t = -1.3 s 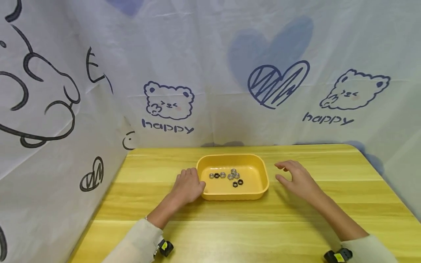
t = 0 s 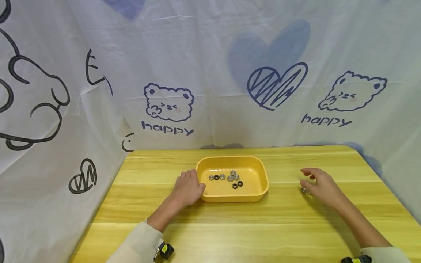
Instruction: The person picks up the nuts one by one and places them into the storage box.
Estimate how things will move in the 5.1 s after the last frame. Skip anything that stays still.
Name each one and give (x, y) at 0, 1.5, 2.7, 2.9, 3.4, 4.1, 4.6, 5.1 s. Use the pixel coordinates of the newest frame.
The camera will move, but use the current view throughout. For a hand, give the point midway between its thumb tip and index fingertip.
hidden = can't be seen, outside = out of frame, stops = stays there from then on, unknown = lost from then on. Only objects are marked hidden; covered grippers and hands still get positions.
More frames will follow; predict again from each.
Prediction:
silver hex nut: hidden (305, 184) (303, 182) (304, 180) (305, 177) (300, 172) (294, 169) (284, 168)
right hand: (294, 174) (297, 183) (297, 179) (297, 176) (299, 171) (293, 171) (286, 167) (278, 167)

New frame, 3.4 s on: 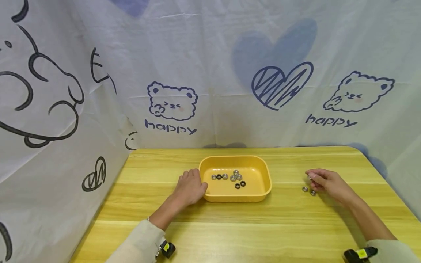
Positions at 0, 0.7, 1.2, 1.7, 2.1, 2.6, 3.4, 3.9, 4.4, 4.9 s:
silver hex nut: (309, 178) (304, 173) (297, 170) (288, 169) (277, 170) (267, 170) (257, 168) (248, 171) (246, 174) (245, 177)
right hand: (302, 171) (297, 171) (289, 168) (281, 168) (272, 169) (263, 170) (253, 169) (244, 171) (242, 173) (242, 175)

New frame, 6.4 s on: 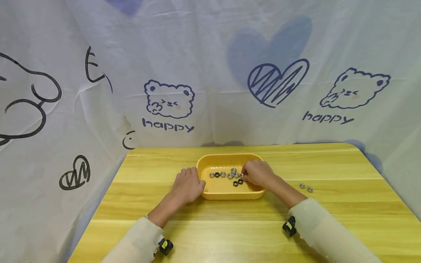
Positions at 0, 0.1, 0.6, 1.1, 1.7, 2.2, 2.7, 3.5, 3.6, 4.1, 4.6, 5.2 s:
right hand: (239, 175) (239, 175) (239, 173) (241, 172) (248, 171) (259, 169) (271, 169) (284, 173) (286, 174) (294, 175) (300, 179) (301, 176)

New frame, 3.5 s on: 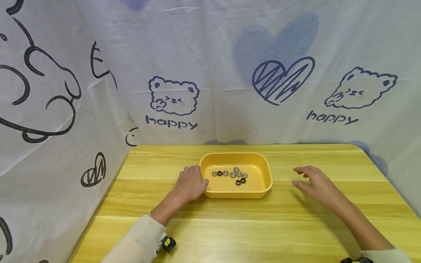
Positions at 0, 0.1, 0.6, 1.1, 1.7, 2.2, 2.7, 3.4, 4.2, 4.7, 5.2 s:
silver hex nut: (314, 188) (314, 188) (314, 188) (314, 188) (314, 188) (315, 182) (315, 183) (314, 184) (309, 173) (302, 169) (296, 169)
right hand: (288, 174) (290, 175) (298, 176) (305, 181) (305, 178) (305, 180) (305, 184) (304, 184) (299, 173) (292, 170) (286, 168)

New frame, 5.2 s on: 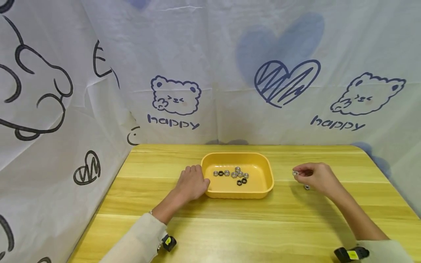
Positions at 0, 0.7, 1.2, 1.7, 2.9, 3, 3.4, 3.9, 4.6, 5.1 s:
silver hex nut: (295, 173) (286, 169) (278, 168) (269, 169) (247, 177) (246, 179) (245, 186) (242, 189) stops
right hand: (288, 172) (279, 169) (272, 168) (264, 168) (245, 177) (244, 178) (242, 183) (239, 185) stops

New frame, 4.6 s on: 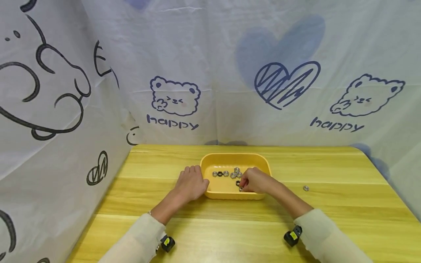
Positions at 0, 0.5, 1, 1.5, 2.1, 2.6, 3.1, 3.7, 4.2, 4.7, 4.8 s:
right hand: (239, 187) (238, 186) (238, 182) (245, 175) (262, 166) (281, 165) (290, 173) (298, 182) (299, 184) stops

